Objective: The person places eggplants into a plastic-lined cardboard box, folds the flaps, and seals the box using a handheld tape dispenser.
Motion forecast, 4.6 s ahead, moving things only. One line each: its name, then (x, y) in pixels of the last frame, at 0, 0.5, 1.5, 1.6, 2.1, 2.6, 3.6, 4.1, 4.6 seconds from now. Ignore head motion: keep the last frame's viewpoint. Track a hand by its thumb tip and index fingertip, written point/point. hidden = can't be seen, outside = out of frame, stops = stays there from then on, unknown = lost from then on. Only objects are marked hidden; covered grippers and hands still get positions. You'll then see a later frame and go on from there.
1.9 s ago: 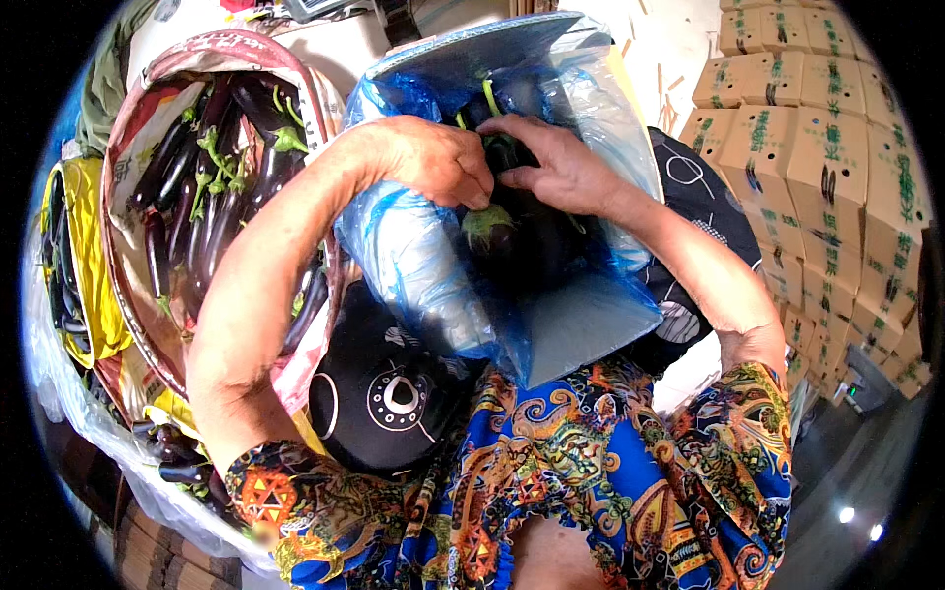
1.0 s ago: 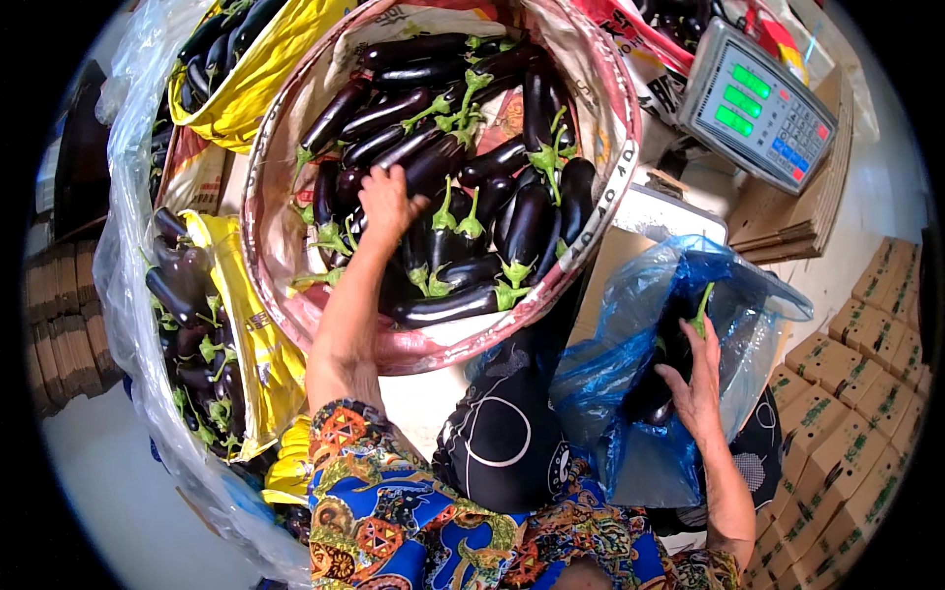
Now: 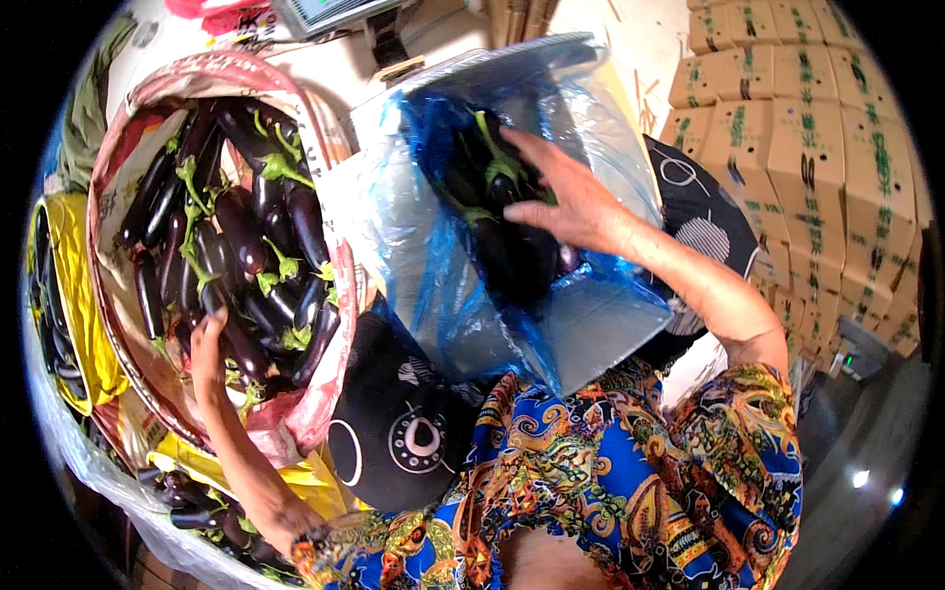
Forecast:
cardboard box with green print: (509, 214) (509, 214) (509, 214) (509, 214) (477, 214) (474, 212) (481, 207) stops
blue plastic liner bag: (502, 236) (502, 236) (502, 236) (502, 236) (474, 222) (472, 221) (505, 255) (482, 247) (493, 251)
purple eggplant with a scar: (222, 310) (502, 228) (531, 225) (531, 225) (531, 225) (531, 225) (531, 225) hidden hidden
purple eggplant with green stem: (520, 224) (507, 226) (481, 231) (481, 231) (481, 231) (481, 231) (481, 231) hidden hidden
left hand: (220, 312)/(224, 313) (485, 235)/(453, 200) (328, 166)/(305, 146) (306, 169)/(272, 149) (335, 171)/(282, 150) (328, 167)/(314, 169) (364, 290)/(385, 283) (352, 274)/(340, 258) (483, 379)/(422, 304)
right hand: (513, 217)/(509, 130) (528, 266)/(487, 143) (522, 203)/(535, 145) (544, 176)/(573, 118) (586, 170)/(588, 119) (598, 181)/(587, 159) (584, 228)/(583, 215) (576, 253)/(582, 245) (586, 326)/(588, 278)

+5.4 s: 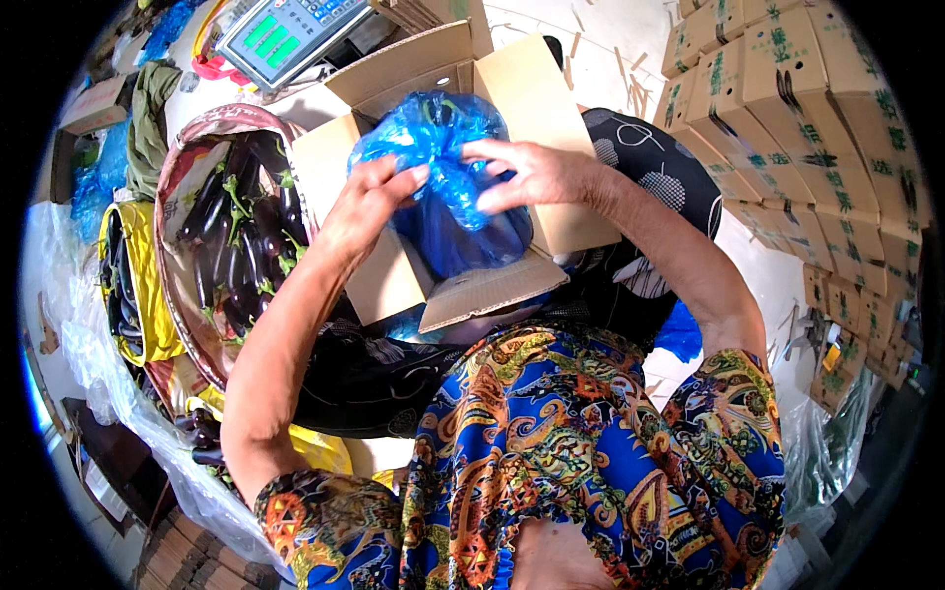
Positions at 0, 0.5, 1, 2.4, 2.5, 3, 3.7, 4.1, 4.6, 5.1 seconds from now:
cardboard box with green print: (450, 184) (450, 184) (450, 184) (461, 188) (460, 191) (458, 182) (467, 178) (456, 169) (429, 186) (421, 171)
blue plastic liner bag: (450, 184) (456, 190) (459, 180) (463, 169) stops
left hand: (428, 167)/(428, 185) (444, 196)/(461, 184) (467, 222)/(468, 212) (430, 169)/(427, 133) (439, 172)/(428, 131) (443, 223)/(432, 140) (453, 238)/(435, 138) (453, 238)/(434, 140) (451, 235)/(436, 139) (344, 135)/(326, 120)
right hand: (480, 206)/(461, 157) (491, 250)/(501, 233) (440, 140)/(424, 143) (509, 303)/(488, 261) (516, 308)/(500, 273) (479, 278)/(438, 233) (579, 370)/(530, 224) (538, 226)/(529, 104) (494, 296)/(491, 203) (492, 256)/(471, 191)

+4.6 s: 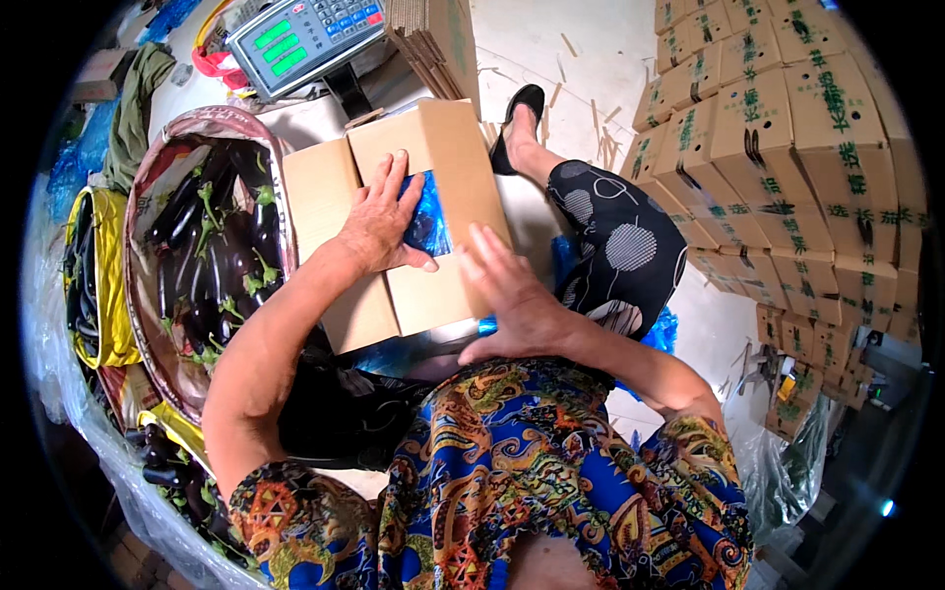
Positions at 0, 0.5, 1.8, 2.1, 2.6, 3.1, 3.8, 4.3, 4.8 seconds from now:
cardboard box with green print: (406, 221) (402, 205) (430, 198) (426, 214) (439, 211) (447, 195) (435, 205) stops
yellow tape dispenser: hidden hidden (589, 215) (589, 215) (589, 215) (593, 241) (546, 125) (503, 139) (505, 117)
left hand: (423, 272)/(416, 175) (330, 161)/(312, 143) (436, 133)/(417, 90) (426, 131)/(415, 94) (442, 121)/(434, 90) (428, 117)/(422, 94) (433, 65)/(467, 91) (413, 117)/(440, 142) (423, 127)/(434, 121)
right hand: (467, 333)/(469, 242) (462, 295)/(449, 230) (469, 180)/(456, 102) (432, 156)/(437, 91) (443, 157)/(451, 95) (582, 253)/(607, 238) (544, 181)/(558, 120) (507, 190)/(510, 125) (507, 174)/(507, 101)

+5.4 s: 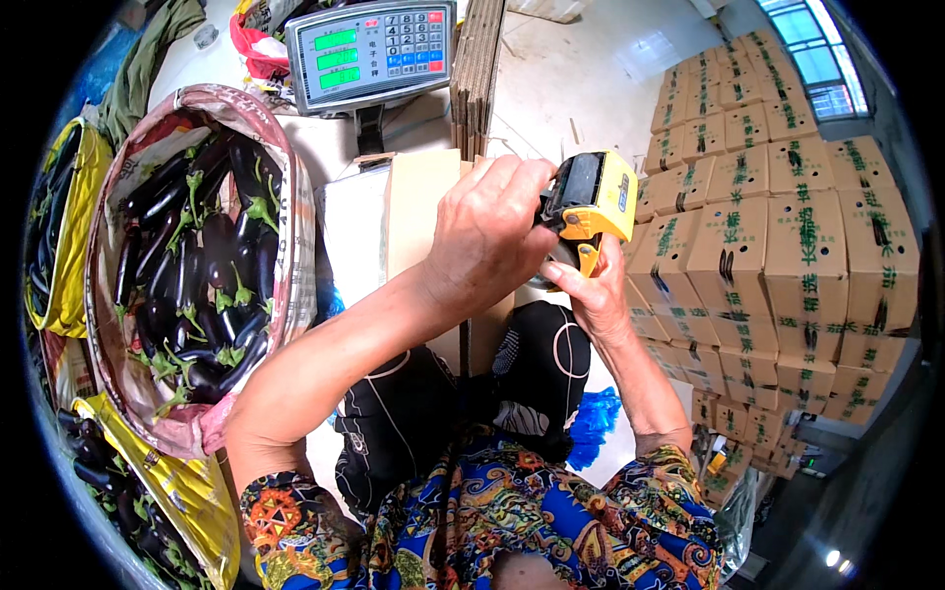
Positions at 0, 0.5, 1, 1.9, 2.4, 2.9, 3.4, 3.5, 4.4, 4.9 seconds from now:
yellow tape dispenser: (588, 209) (580, 195) (537, 200) (484, 254) (466, 257) (462, 262) (467, 259) (471, 262) (435, 277) (477, 269)
left hand: (538, 216)/(547, 181) (536, 162)/(537, 157) (504, 177)/(484, 182) (332, 227)/(340, 235) (327, 242)/(338, 251) (365, 246)/(367, 258) (380, 265)/(375, 274) (370, 270)/(367, 276) (458, 205)/(444, 148) (447, 201)/(439, 163)
right hand: (549, 270)/(572, 204) (548, 250)/(574, 187) (530, 258)/(548, 186) (518, 277)/(515, 223) (505, 278)/(499, 235) (501, 278)/(492, 237) (498, 273)/(486, 230) (501, 275)/(489, 230) (471, 293)/(462, 253) (484, 290)/(487, 245)

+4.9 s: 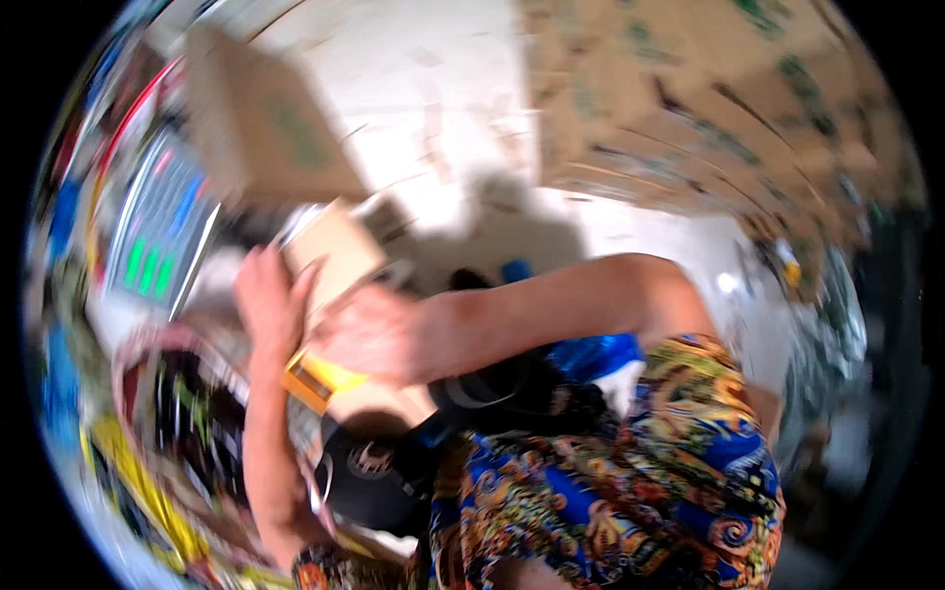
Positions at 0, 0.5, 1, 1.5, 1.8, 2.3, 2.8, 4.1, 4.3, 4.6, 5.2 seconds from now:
cardboard box with green print: (347, 302) (355, 338) (339, 341) (363, 335) (373, 324) (320, 348) (321, 347) (318, 336) (310, 344) stops
yellow tape dispenser: (325, 376) (351, 336) (463, 262) (443, 282) (404, 302) (295, 364) (434, 275) (292, 352) (275, 365) (331, 330) (476, 270)
left hand: (314, 271)/(279, 252) (298, 280)/(269, 273) (297, 274)/(263, 265) (335, 343)/(362, 339) (306, 336)/(334, 326) (261, 361)/(267, 344) (262, 358)/(270, 349) (255, 319)/(254, 317) (260, 325)/(245, 313) (238, 324)/(242, 328) (233, 326)/(242, 337)
right hand: (364, 362)/(321, 341) (387, 326)/(358, 308) (483, 263)/(459, 234) (464, 278)/(440, 248) (442, 295)/(406, 264) (332, 357)/(296, 329) (460, 283)/(438, 247) (331, 342)/(305, 317) (320, 356)/(286, 328) (371, 334)/(335, 288) (491, 280)/(478, 244)

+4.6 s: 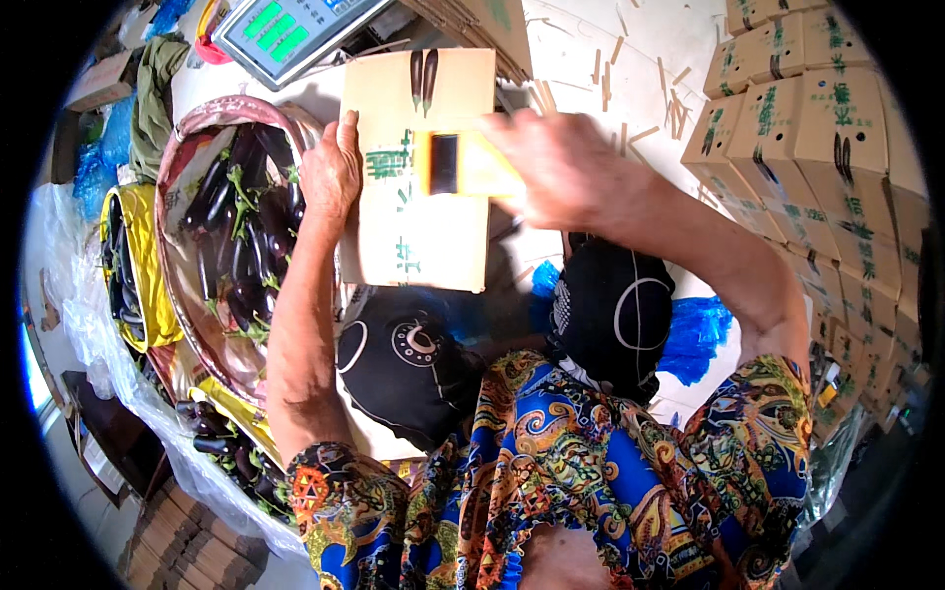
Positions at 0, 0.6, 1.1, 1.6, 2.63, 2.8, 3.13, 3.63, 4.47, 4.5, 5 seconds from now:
cardboard box with green print: (418, 170) (420, 166) (422, 169) (538, 175) (481, 205) (477, 208) (490, 184) (488, 181) (494, 200) stops
yellow tape dispenser: (465, 165) (607, 202) (554, 155) (683, 99) (564, 139) (559, 142) (622, 130) (650, 191) (626, 205) (625, 203) (634, 202)
pink and white woven sack of eggplants: (236, 243) (236, 243) (236, 243) (236, 243) (236, 243) (236, 243) (236, 243) (236, 243) (262, 241) (260, 240) (267, 244)
left hand: (352, 116)/(349, 125) (346, 115)/(343, 134) (354, 114)/(347, 105) (565, 196)/(571, 125) (405, 243)/(429, 254) (398, 250)/(422, 257) (365, 201)/(385, 198) (373, 131)/(358, 122) (389, 271)/(383, 266) (388, 271)/(382, 266) (364, 316)/(375, 309)
right hand: (505, 193)/(496, 127) (613, 220)/(623, 181) (542, 184)/(531, 167) (692, 83)/(673, 81) (552, 127)/(541, 116) (555, 136)/(538, 115) (636, 133)/(603, 90) (674, 203)/(641, 149) (632, 202)/(610, 166) (631, 202)/(608, 165) (644, 199)/(619, 172)

